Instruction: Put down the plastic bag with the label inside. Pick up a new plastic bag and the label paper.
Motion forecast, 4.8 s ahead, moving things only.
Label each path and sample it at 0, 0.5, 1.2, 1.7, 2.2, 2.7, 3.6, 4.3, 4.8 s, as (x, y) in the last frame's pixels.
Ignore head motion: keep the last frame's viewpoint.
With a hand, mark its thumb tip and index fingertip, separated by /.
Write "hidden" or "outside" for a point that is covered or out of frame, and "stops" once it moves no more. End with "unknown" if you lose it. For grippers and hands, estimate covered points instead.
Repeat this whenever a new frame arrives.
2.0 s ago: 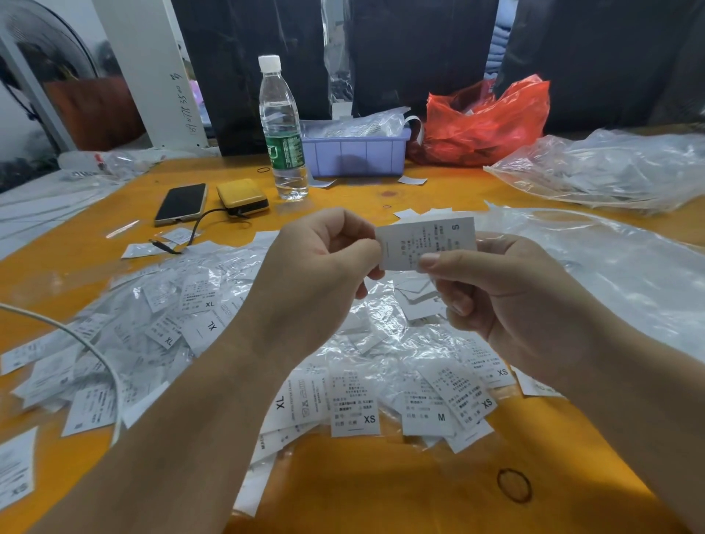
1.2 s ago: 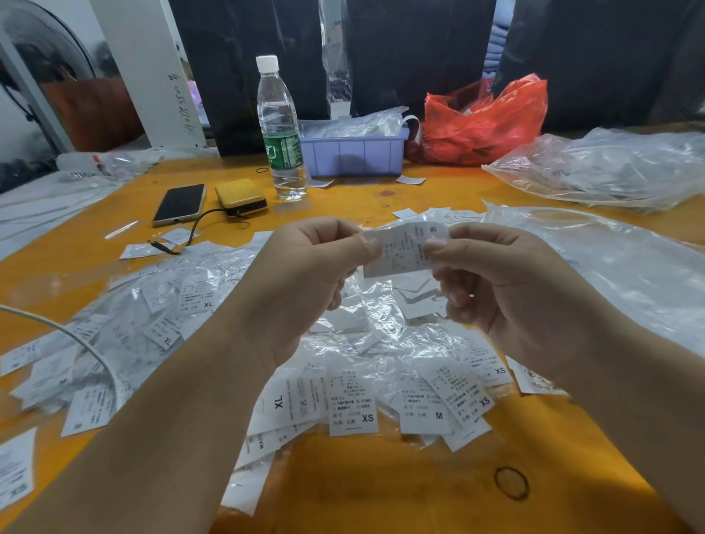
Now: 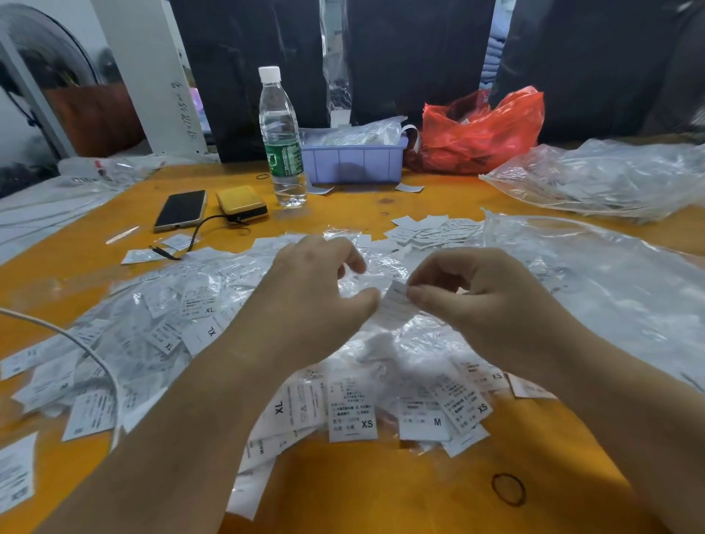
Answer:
white size L label: (394, 306) (404, 325) (422, 335) (425, 338) (424, 341) (400, 315) (399, 311) (390, 268) (384, 240)
small clear plastic bag: hidden hidden hidden hidden hidden (444, 271) (422, 276) (420, 264) (442, 263)
left hand: (382, 285)/(374, 268) (409, 304)/(413, 309) (425, 314)/(426, 326) (429, 316)/(432, 326) (432, 318)/(430, 331) (401, 289)/(417, 268) (412, 281)/(404, 308) (375, 260)/(405, 269) (367, 254)/(363, 204)
right hand: (408, 288)/(405, 300) (436, 272)/(436, 294) (510, 312)/(467, 291) (500, 330)/(468, 292) (504, 320)/(482, 278) (419, 279)/(428, 222) (420, 296)/(402, 269) (430, 260)/(440, 263) (435, 275)/(420, 262)

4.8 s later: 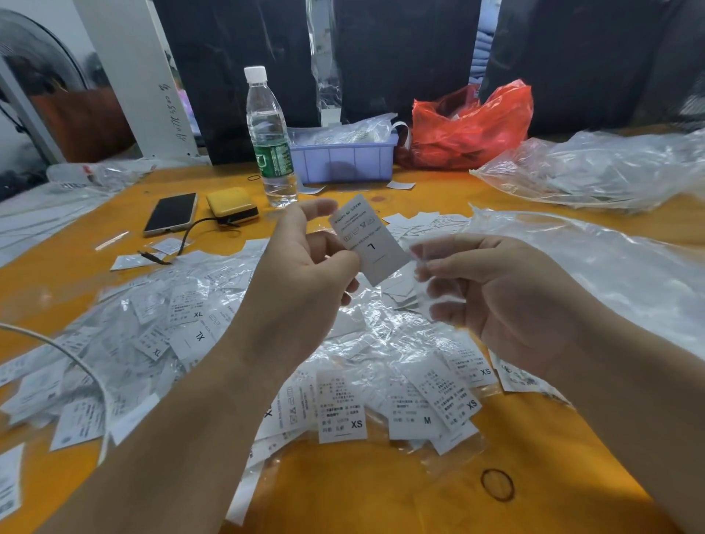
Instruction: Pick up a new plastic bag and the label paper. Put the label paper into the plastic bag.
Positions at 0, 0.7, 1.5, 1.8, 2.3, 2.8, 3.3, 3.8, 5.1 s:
white size L label: (369, 239) (341, 229) (355, 247) (353, 246) (349, 243) (352, 244) (354, 242) (353, 242) (365, 250)
small clear plastic bag: (427, 261) (414, 272) (438, 258) (427, 271) (438, 261) (439, 265) (428, 271) (445, 265) (431, 274)
left hand: (352, 254)/(346, 203) (335, 244)/(349, 230) (373, 261)/(376, 249) (372, 265)/(377, 250) (365, 263)/(373, 247) (368, 263)/(373, 249) (375, 263)/(376, 246) (367, 258)/(373, 246) (382, 272)/(388, 258)
right hand: (421, 273)/(404, 260) (410, 266)/(415, 266) (426, 283)/(425, 238) (407, 275)/(408, 265) (422, 243)/(427, 256) (421, 251)/(421, 263) (410, 270)/(409, 264) (422, 254)/(423, 255) (405, 287)/(407, 263)

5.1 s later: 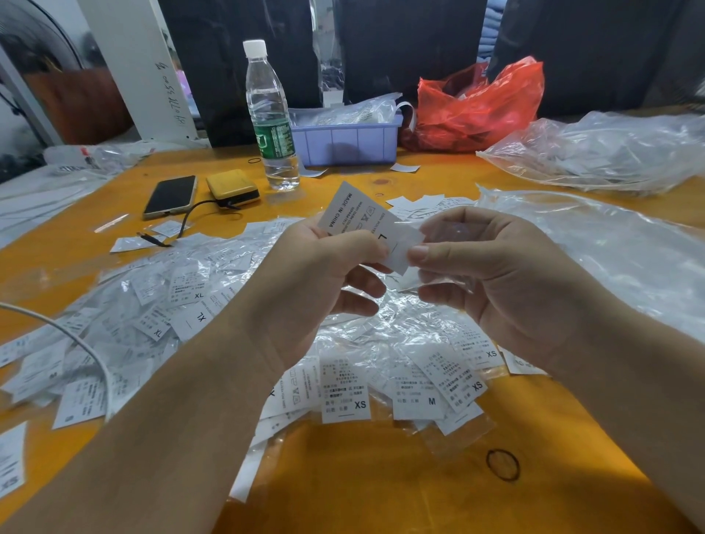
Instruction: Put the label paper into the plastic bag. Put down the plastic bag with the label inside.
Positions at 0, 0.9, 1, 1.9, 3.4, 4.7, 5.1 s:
white size L label: (370, 228) (353, 216) (350, 216) (346, 210) (353, 216) stops
small clear plastic bag: (438, 252) (446, 245) (447, 244) (453, 240) (445, 242) (454, 237) (445, 246)
left hand: (388, 251)/(394, 237) (374, 237)/(375, 222) (371, 236)/(372, 221) (359, 229)/(366, 217) (371, 237)/(374, 224) (366, 232)/(372, 216) (365, 231)/(372, 218)
right hand: (412, 265)/(414, 241) (419, 239)/(424, 236) (421, 238)/(429, 234) (426, 234)/(437, 235) (420, 235)/(426, 242) (427, 228)/(435, 236) (416, 239)/(426, 248)

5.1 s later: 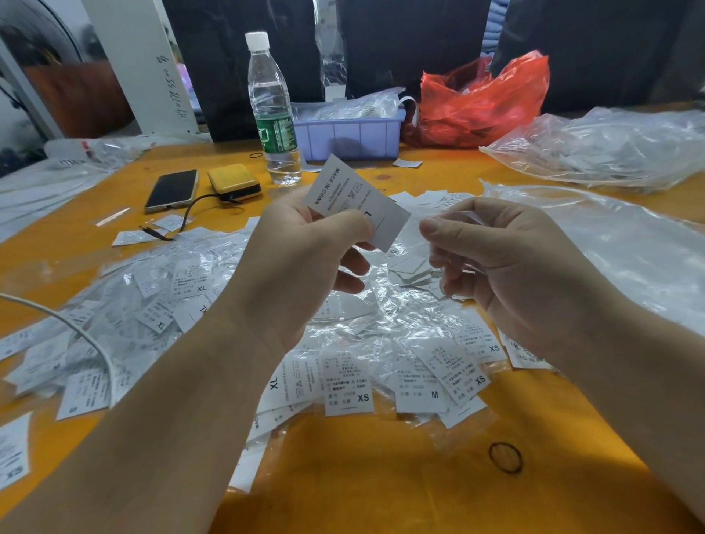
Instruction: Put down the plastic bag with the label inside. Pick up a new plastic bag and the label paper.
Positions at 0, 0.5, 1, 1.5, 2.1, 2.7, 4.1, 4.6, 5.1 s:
white size L label: (357, 204) (365, 208) (375, 210) (393, 220) (425, 269) (343, 300) hidden hidden hidden
small clear plastic bag: (449, 239) (442, 247) (437, 255) (433, 259) (427, 271) (344, 302) hidden hidden hidden
white size M label: hidden hidden hidden hidden hidden hidden (427, 256) (399, 263) (398, 273)
left hand: (369, 225)/(377, 211) (377, 226)/(384, 215) (385, 227)/(390, 214) (373, 190)/(390, 215) (401, 211)/(408, 260) (333, 256)/(346, 273) (375, 273)/(386, 259) (392, 210)/(395, 254) (422, 271)/(416, 261)
right hand: (421, 232)/(431, 241) (416, 252)/(416, 247) (401, 266)/(409, 248) (399, 263)/(411, 243) (391, 261)/(407, 256) (435, 229)/(435, 210) (440, 216)/(437, 203) (426, 228)/(428, 224) (418, 257)/(419, 227)

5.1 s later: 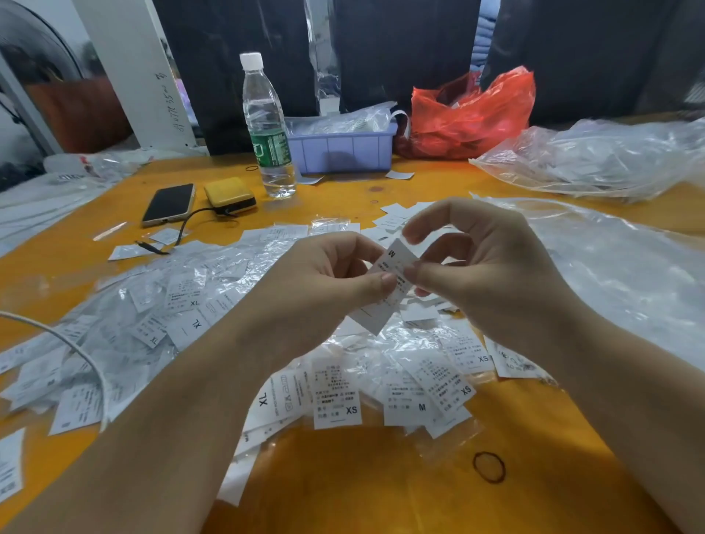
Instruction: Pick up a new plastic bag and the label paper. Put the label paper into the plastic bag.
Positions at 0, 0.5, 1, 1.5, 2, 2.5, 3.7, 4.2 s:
white size M label: (384, 286) (387, 300) (398, 311) (399, 311) (399, 312) (401, 311) (367, 308) (373, 293)
small clear plastic bag: hidden hidden hidden hidden hidden (463, 266) (411, 270) (404, 262)
left hand: (407, 285)/(402, 274) (397, 277)/(400, 296) (407, 289)/(410, 308) (408, 293)/(411, 308) (408, 291)/(411, 308) (409, 289)/(412, 306) (358, 287)/(392, 296) (400, 265)/(403, 283)
right hand: (404, 270)/(403, 242) (466, 271)/(445, 265) (491, 299)/(460, 275) (491, 309)/(464, 266) (494, 306)/(470, 263) (490, 295)/(476, 234) (425, 251)/(420, 215) (424, 249)/(420, 208)

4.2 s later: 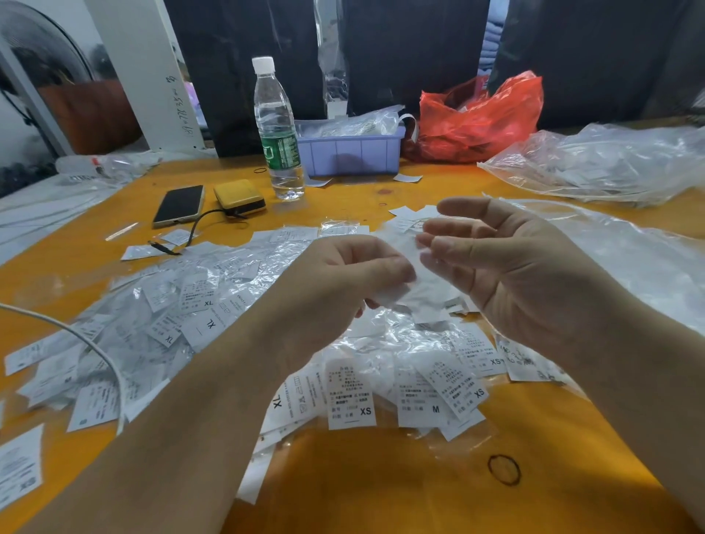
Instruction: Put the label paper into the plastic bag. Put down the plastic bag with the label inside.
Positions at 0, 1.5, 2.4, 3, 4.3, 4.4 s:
white size M label: (388, 295) (392, 251) (416, 279) (410, 270) (419, 238) (422, 235)
small clear plastic bag: (419, 264) (459, 213) (464, 218) (459, 220) stops
left hand: (415, 267)/(418, 286) (400, 267)/(396, 216) (406, 284)/(406, 309) (404, 270)/(405, 295) (393, 245)/(403, 266) (391, 242)/(398, 269)
right hand: (440, 251)/(435, 211) (442, 221)/(457, 235) (447, 218)/(463, 242) (435, 232)/(448, 249) (434, 233)/(441, 247) (434, 227)/(444, 246)

